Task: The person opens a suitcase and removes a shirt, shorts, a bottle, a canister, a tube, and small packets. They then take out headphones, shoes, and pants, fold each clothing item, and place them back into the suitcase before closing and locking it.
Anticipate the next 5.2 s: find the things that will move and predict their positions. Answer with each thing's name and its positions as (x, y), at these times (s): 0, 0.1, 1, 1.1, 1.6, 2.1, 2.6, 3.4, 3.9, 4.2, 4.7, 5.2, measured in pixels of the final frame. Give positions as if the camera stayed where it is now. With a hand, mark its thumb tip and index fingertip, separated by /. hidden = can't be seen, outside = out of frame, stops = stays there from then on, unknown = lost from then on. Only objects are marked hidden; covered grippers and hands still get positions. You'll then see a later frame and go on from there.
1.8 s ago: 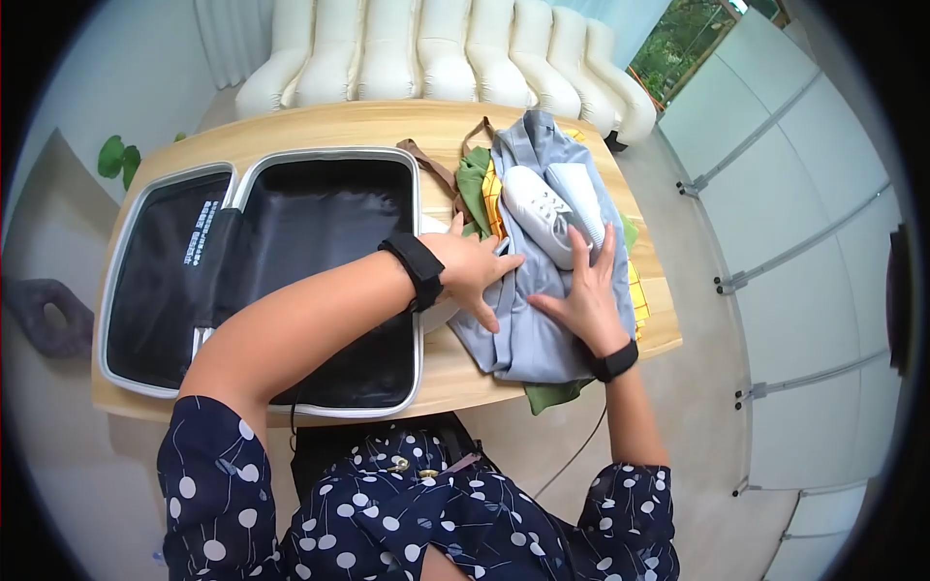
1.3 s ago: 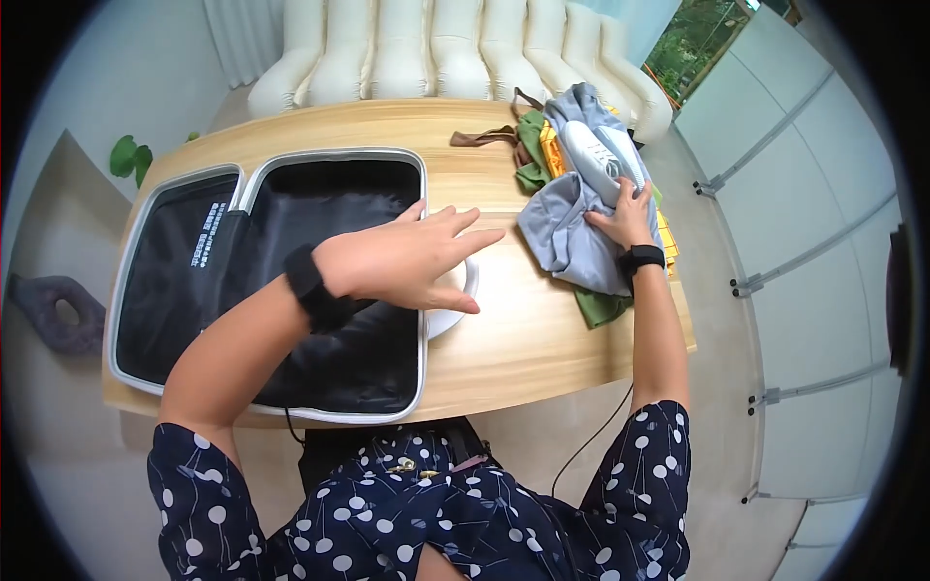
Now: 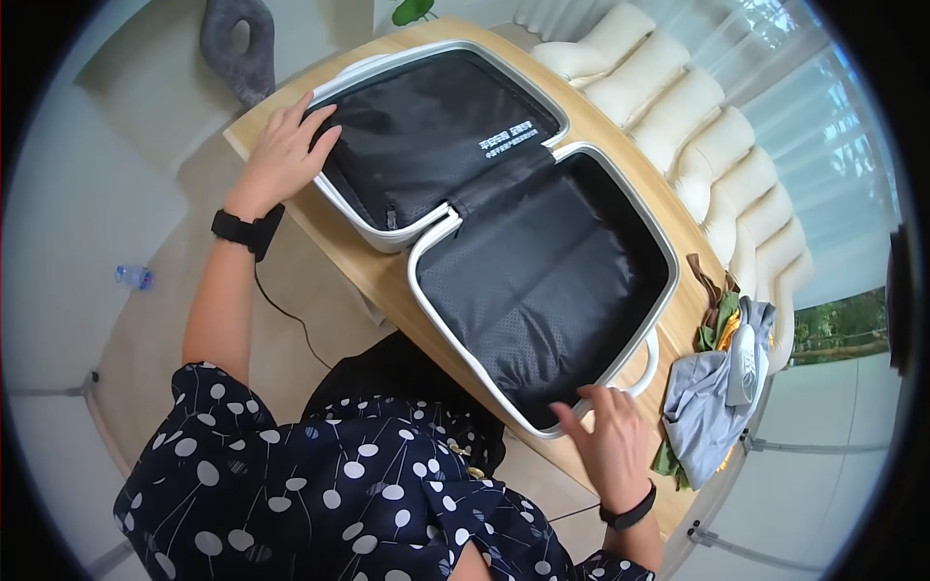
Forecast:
white hard-shell suitcase with black lining: (487, 211) (495, 205) (533, 174) (537, 175) (545, 188) (530, 201) (529, 194) (529, 194) (535, 196) (551, 201) (548, 198) (529, 205)
left hand: (329, 134)/(327, 107) (327, 142)/(327, 119) (493, 326)/(515, 287) (473, 244)/(493, 209) (477, 308)/(456, 277) (574, 215)/(595, 190) unknown
right hand: (563, 409)/(590, 389) (601, 383)/(611, 375) (528, 300)/(537, 296) (538, 306)/(544, 302) (585, 279)/(590, 284) (610, 266)/(615, 272) (618, 219)/(613, 207) (630, 252)/(630, 248) (609, 348)/(615, 345) (609, 340)/(612, 338) (626, 331)/(628, 330) (613, 325)/(617, 327)

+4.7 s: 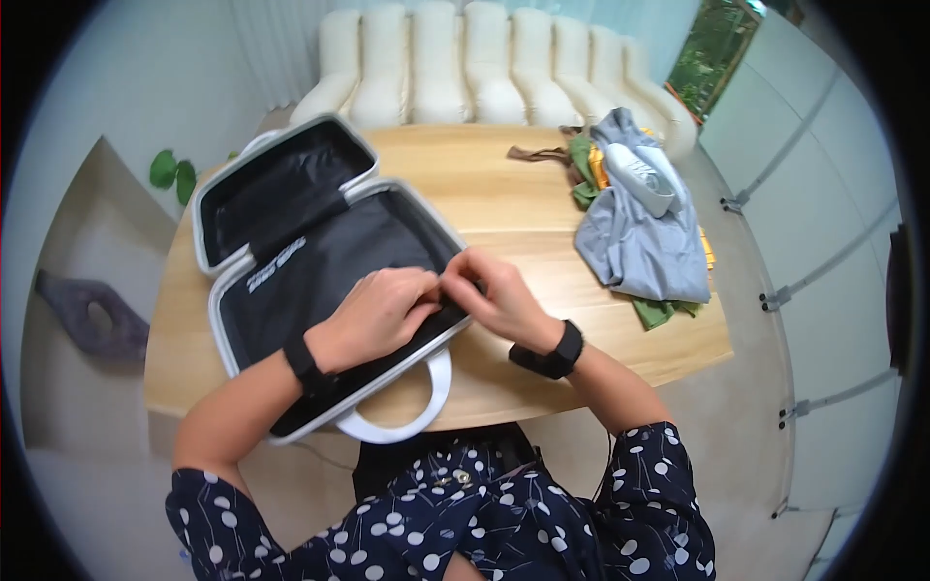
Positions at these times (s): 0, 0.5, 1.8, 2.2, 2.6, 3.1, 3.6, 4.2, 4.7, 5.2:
brown cardboard tube: hidden hidden hidden hidden (367, 272) (367, 272) (367, 272) (384, 262) (396, 235) (477, 132)
left hand: (431, 307)/(426, 300) (312, 406)/(302, 409) (216, 302)/(214, 298) (240, 313)/(244, 289) (322, 363)/(317, 301) (212, 166)/(209, 149) (360, 260)/(352, 243) (374, 285)/(361, 241) (395, 257)/(386, 208) (367, 229)/(367, 194)
right hand: (447, 285)/(453, 280) (440, 289)/(446, 286) (438, 286)/(441, 287) (433, 292)/(428, 286) (414, 209)/(410, 205) (343, 188)/(340, 178) (374, 271)/(365, 232) (367, 234)/(370, 211) (404, 222)/(395, 166) (471, 133)/(504, 85)

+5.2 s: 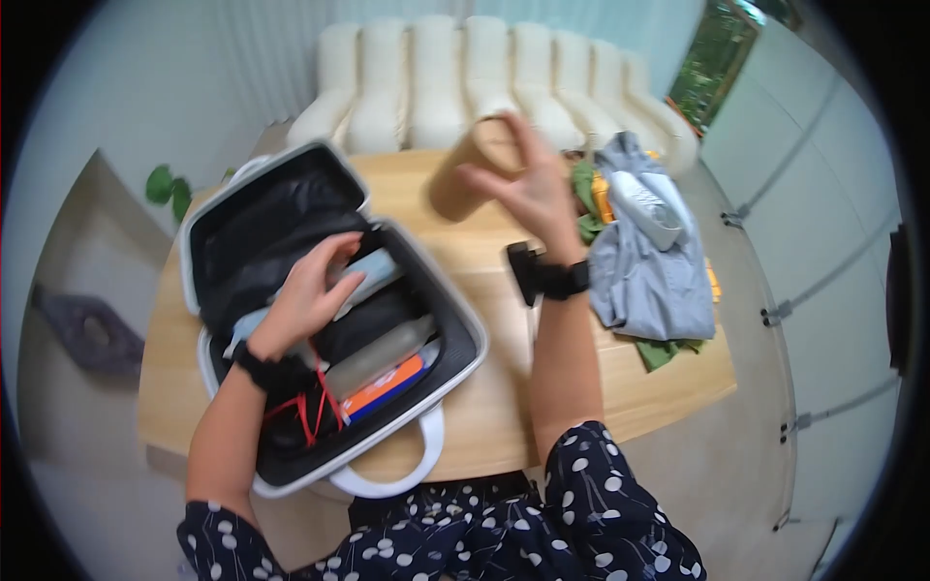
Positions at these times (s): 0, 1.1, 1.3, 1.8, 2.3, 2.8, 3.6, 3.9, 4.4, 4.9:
brown cardboard tube: (474, 170) (499, 211) stops
frosted bottle with yellow liquid: (378, 356) (365, 346) (357, 339) (349, 261) (372, 275) (441, 180) (445, 215) stops
blue and orange spray can: (388, 385) (388, 385) (388, 385) (388, 385) (388, 385) (388, 385) (389, 376) (346, 300) (370, 245) (500, 234)
left hand: (356, 278)/(356, 240) (370, 356)/(369, 319) (359, 347)/(353, 310) (344, 273)/(345, 233) (374, 294)/(358, 254) (340, 270)/(338, 251) (361, 401)/(367, 361) (335, 332)/(331, 295) (383, 311)/(361, 247) (342, 274)/(336, 243)
right hand: (467, 173)/(503, 117) (471, 172)/(495, 140) (465, 184)/(479, 157) (399, 273)/(392, 241) (384, 279)/(392, 257) (443, 185)/(465, 167) (438, 222)/(475, 208) (450, 230)/(485, 214) (383, 224)/(387, 192) (482, 225)/(509, 199)

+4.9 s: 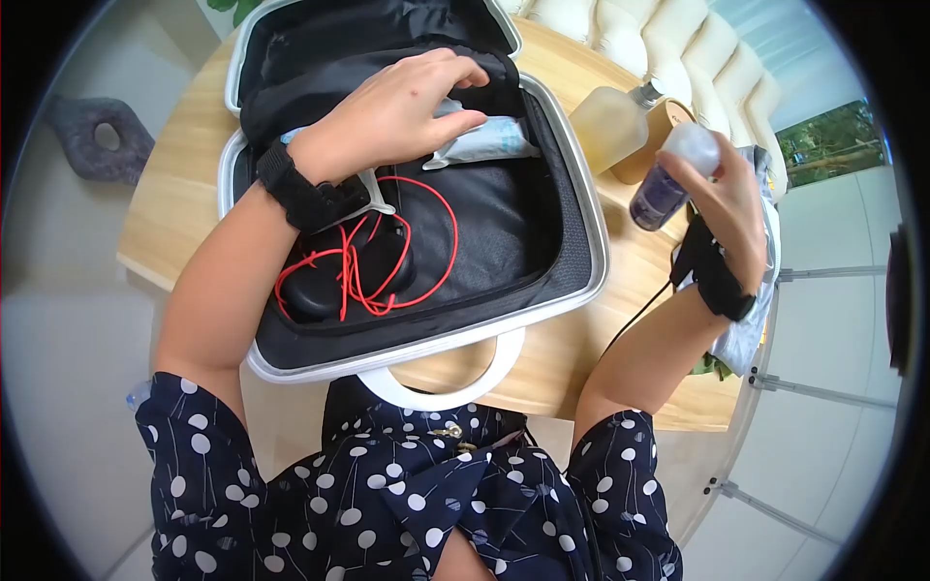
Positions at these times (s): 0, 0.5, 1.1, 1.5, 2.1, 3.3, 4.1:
blue and orange spray can: (671, 179) (646, 173) (655, 175) stops
light blue soft packet: (448, 113) (439, 121) (446, 122) (477, 133) (486, 130) (659, 315) (635, 309)
light blue soft packet: (487, 141) (487, 141) (487, 141) (497, 157) (513, 154) (694, 284) (690, 302)
light blue soft packet: (363, 196) (363, 196) (363, 196) (363, 196) (363, 196) (363, 196) (343, 198)
light blue soft packet: (310, 145) (310, 145) (310, 145) (310, 145) (310, 145) (310, 145) (343, 145)
left hand: (475, 118)/(481, 79) (446, 115)/(446, 94) (420, 130)/(433, 100) (475, 174)/(480, 124) (479, 179)/(494, 124) (646, 305)/(708, 306) (316, 258)/(349, 129)
right hand: (666, 159)/(688, 149) (658, 162)/(680, 143) (546, 171)/(556, 121) (525, 164)/(534, 128) (541, 148)/(576, 98) (699, 303)/(716, 275) (539, 364)/(553, 282)

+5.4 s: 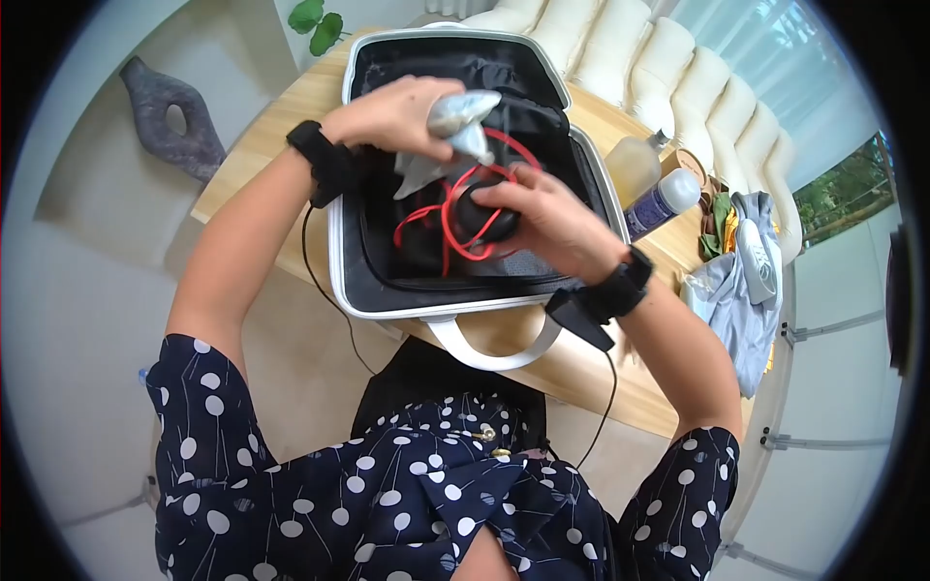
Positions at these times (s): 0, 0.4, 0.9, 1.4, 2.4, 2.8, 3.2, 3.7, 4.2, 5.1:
light blue soft packet: (443, 157) (720, 140) (708, 304) (649, 324) stops
light blue soft packet: (459, 112) (731, 91) (713, 285) (668, 271) stops
black headphones with red cable: (468, 211) (704, 221) (719, 307) (710, 292) (709, 297) (711, 297) (711, 297) (734, 302) (767, 265) (609, 198)
left hand: (445, 154)/(457, 115) (706, 120)/(720, 70) (677, 297)/(719, 274) (611, 318)/(659, 285) (589, 239)/(584, 233) (574, 233)/(573, 229) (578, 233)/(575, 229) (574, 228)/(573, 226) (611, 245)/(614, 237) (592, 195)/(619, 188)
right hand: (478, 193)/(476, 185) (752, 238)/(731, 169) (731, 326)/(743, 299) (749, 305)/(733, 294) (737, 328)/(732, 313) (731, 322)/(741, 300) (735, 333)/(750, 299) (752, 346)/(766, 319) (797, 329)/(808, 278) (644, 256)/(654, 194)

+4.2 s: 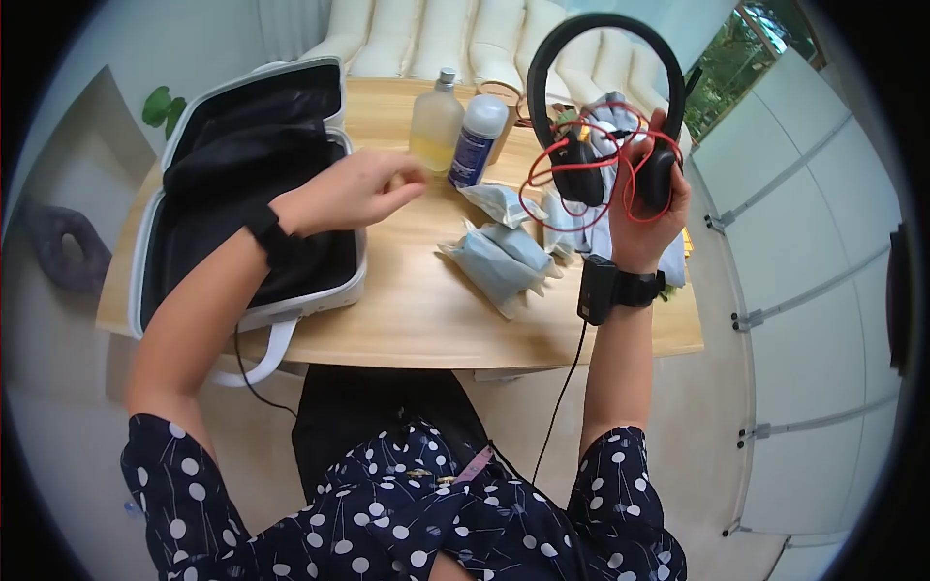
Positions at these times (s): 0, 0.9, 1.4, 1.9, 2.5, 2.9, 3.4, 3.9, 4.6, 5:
black headphones with red cable: (610, 131) (395, 149) (406, 156) (409, 160) (395, 150) (386, 145) (393, 140) (389, 132) (393, 127) (363, 116)
left hand: (418, 193)/(423, 184) (366, 152)/(406, 136) (376, 164)/(403, 151) (378, 153)/(399, 149) (377, 185)/(406, 142) (355, 121)/(377, 103) (363, 142)/(375, 116) (343, 145)/(362, 105) (359, 161)/(372, 111) (316, 126)/(333, 88)
right hand: (682, 175)/(668, 122) (450, 184)/(451, 126) (449, 179)/(478, 128) (467, 176)/(475, 133) (455, 176)/(457, 139) (449, 180)/(449, 148) (458, 178)/(457, 144) (448, 177)/(459, 140) (423, 202)/(413, 152) (425, 200)/(439, 137)

